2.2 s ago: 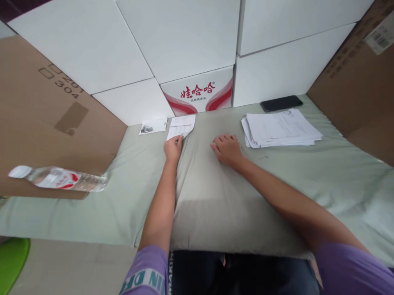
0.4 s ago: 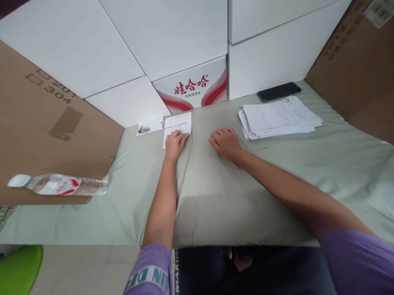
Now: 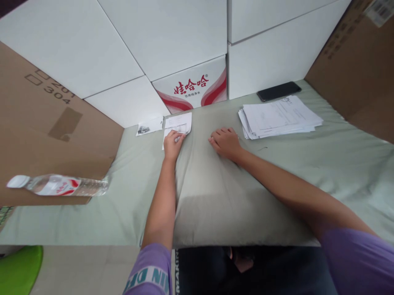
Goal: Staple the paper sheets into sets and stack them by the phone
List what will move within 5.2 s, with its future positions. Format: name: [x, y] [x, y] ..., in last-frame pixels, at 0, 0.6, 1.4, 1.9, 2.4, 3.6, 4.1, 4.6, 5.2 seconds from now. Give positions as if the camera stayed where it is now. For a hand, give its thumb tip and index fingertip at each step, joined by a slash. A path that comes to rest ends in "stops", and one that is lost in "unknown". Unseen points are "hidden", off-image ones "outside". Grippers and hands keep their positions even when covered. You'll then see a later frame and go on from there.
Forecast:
set of white sheets with printed table: [177, 125] [178, 125] [182, 126] [184, 124] [190, 148] [204, 147] [201, 148] [197, 169] [222, 175]
left hand: [185, 135]/[185, 137] [186, 135]/[183, 138] [194, 141]/[191, 133] [179, 125]/[175, 131] [157, 138]/[161, 136] [183, 151]/[185, 149] [181, 147]/[182, 147] [184, 159]/[183, 162] [197, 165]/[197, 166]
right hand: [210, 139]/[213, 140] [210, 139]/[213, 139] [209, 139]/[213, 139] [209, 138]/[211, 136] [211, 128]/[209, 128] [219, 142]/[219, 144] [217, 151]/[213, 150] [213, 180]/[205, 171] [222, 155]/[218, 155]

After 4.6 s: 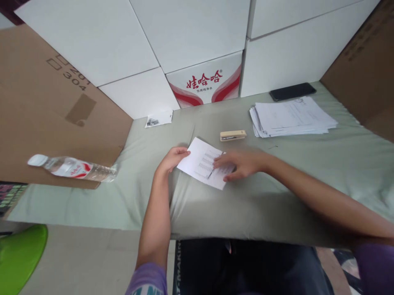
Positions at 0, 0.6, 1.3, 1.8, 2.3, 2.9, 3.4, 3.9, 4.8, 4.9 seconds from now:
set of white sheets with printed table: [206, 163] [230, 171] [239, 167] [241, 167] [233, 167] [234, 167] [234, 168] [235, 167] [209, 137] [208, 134]
left hand: [193, 153]/[191, 155] [206, 158]/[205, 160] [209, 161]/[209, 158] [210, 161]/[210, 158] [210, 160]/[209, 157] [211, 160]/[208, 157] [211, 160]/[209, 157] [210, 160]/[208, 156] [182, 145]/[174, 148] [182, 143]/[174, 147]
right hand: [222, 175]/[214, 165] [231, 151]/[227, 152] [241, 148]/[235, 146] [240, 134]/[246, 135] [223, 124]/[222, 126] [223, 123]/[224, 125] [223, 126]/[221, 125] [224, 125]/[221, 125] [231, 102]/[228, 116] [231, 101]/[226, 116]

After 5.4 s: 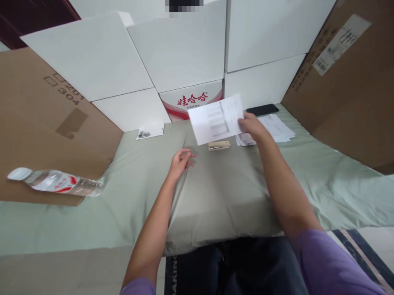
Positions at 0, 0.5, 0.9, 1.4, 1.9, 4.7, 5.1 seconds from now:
set of white sheets with printed table: [217, 120] [270, 124] [265, 127] [261, 128] [257, 130] [261, 121] [260, 120]
thick stack of white papers: [274, 129] [274, 129] [274, 129] [274, 129] [259, 133] [264, 121] [264, 117]
left hand: [192, 152]/[189, 152] [200, 158]/[198, 161] [201, 159]/[198, 161] [210, 143]/[207, 143] unknown
right hand: [239, 123]/[234, 120] [288, 126]/[286, 125] [279, 126]/[281, 126] unknown

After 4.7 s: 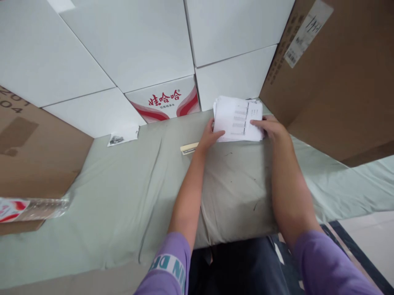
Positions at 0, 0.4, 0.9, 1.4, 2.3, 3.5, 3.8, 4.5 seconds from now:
set of white sheets with printed table: [238, 119] [236, 118] [236, 121] [238, 119] [143, 140] [153, 141] [153, 141] [151, 138]
thick stack of white papers: [238, 120] [236, 115] [236, 118] [237, 117] [138, 142] [146, 144] stops
left hand: [225, 131]/[219, 120] [216, 133]/[214, 121] [220, 125]/[211, 116] unknown
right hand: [250, 123]/[253, 120] [248, 115]/[253, 106] [246, 119]/[251, 110] [245, 122]/[245, 116] [156, 136]/[157, 131] [164, 127]/[168, 119] [181, 114]/[185, 109] [175, 117]/[179, 112]

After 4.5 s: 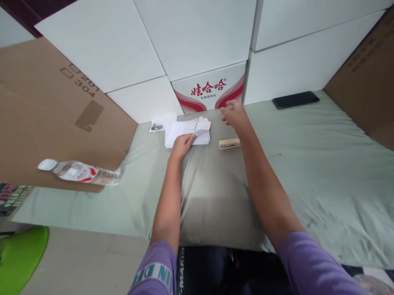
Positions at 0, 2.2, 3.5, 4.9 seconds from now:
set of white sheets with printed table: [191, 129] [212, 127] [191, 133] [223, 155]
left hand: [195, 136]/[196, 140] [169, 140]/[166, 139] [178, 134]/[176, 131] [205, 157]/[205, 154]
right hand: [220, 109]/[223, 103] [224, 121]/[222, 118] [205, 124]/[204, 120] [241, 158]/[235, 155]

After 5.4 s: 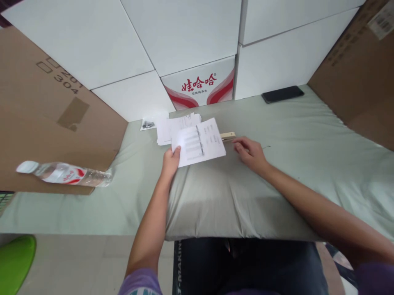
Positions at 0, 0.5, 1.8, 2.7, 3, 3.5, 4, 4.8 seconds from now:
set of white sheets with printed table: [198, 143] [194, 149] [203, 157] [203, 158] [203, 158] [203, 159] [199, 159] [182, 133]
left hand: [181, 147]/[181, 151] [180, 150]/[179, 153] [187, 153]/[186, 158] [187, 154]/[186, 158] [187, 154]/[186, 159] [188, 155]/[187, 159] [184, 153]/[183, 156] [170, 143]/[172, 145]
right hand: [235, 144]/[228, 143] [226, 139]/[224, 136] [224, 136]/[222, 135] [220, 128]/[216, 128] [221, 130]/[215, 128] [217, 130]/[214, 128] [220, 125]/[215, 127] [203, 123]/[202, 128]

